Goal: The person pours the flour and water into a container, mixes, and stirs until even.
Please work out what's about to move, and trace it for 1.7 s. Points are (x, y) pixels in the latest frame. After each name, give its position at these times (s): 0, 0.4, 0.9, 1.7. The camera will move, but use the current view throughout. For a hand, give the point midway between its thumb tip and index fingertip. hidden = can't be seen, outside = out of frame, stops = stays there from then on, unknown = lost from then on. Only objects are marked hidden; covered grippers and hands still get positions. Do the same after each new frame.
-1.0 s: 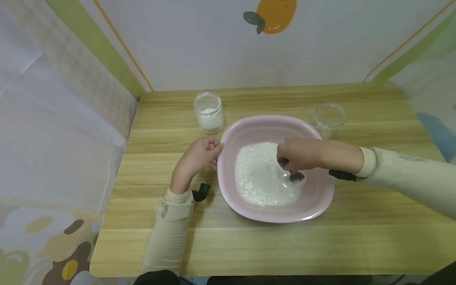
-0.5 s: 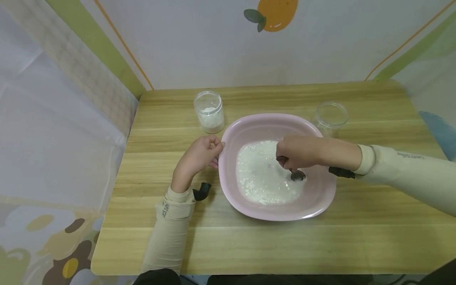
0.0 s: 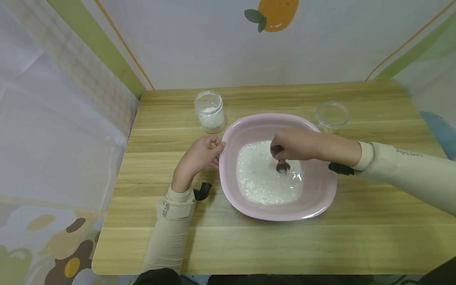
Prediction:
small dark measuring spoon: (281, 162) (290, 159) (274, 151) (270, 160)
right hand: (274, 159) (282, 157) (269, 151) (265, 161)

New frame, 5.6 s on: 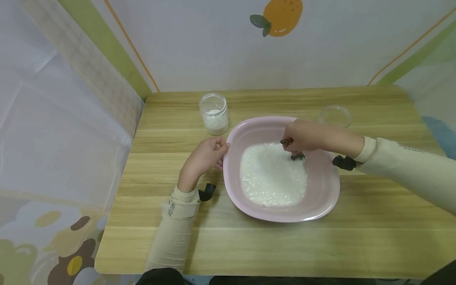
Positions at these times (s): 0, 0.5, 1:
small dark measuring spoon: (294, 152) (283, 171) (291, 145)
right hand: (287, 150) (277, 168) (286, 146)

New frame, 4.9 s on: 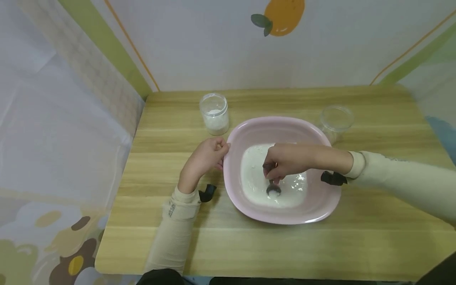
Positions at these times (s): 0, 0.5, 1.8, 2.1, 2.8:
small dark measuring spoon: (271, 182) (255, 157) (274, 142) (292, 167) (264, 169)
right hand: (268, 179) (252, 159) (269, 141) (284, 162) (259, 167)

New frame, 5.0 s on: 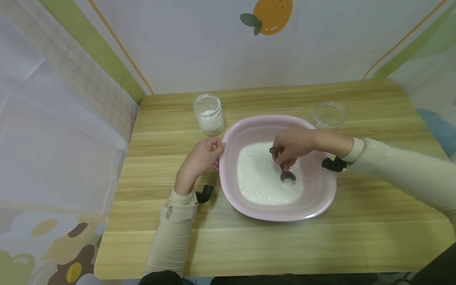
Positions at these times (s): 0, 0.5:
small dark measuring spoon: (283, 167) (281, 140)
right hand: (276, 163) (275, 140)

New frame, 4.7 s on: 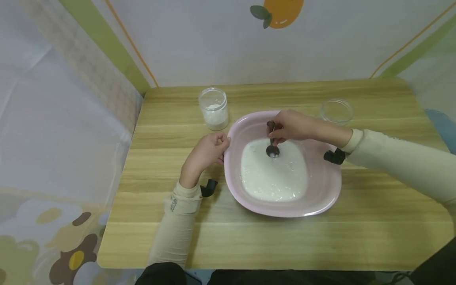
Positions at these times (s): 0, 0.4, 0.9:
small dark measuring spoon: (272, 142) (262, 140) (269, 131)
right hand: (267, 138) (259, 137) (265, 126)

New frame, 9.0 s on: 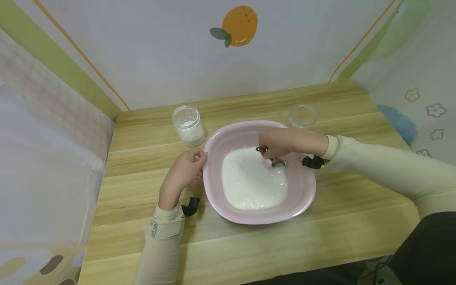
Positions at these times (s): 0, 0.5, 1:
small dark measuring spoon: (272, 159) (239, 171) (247, 146)
right hand: (263, 158) (236, 169) (244, 148)

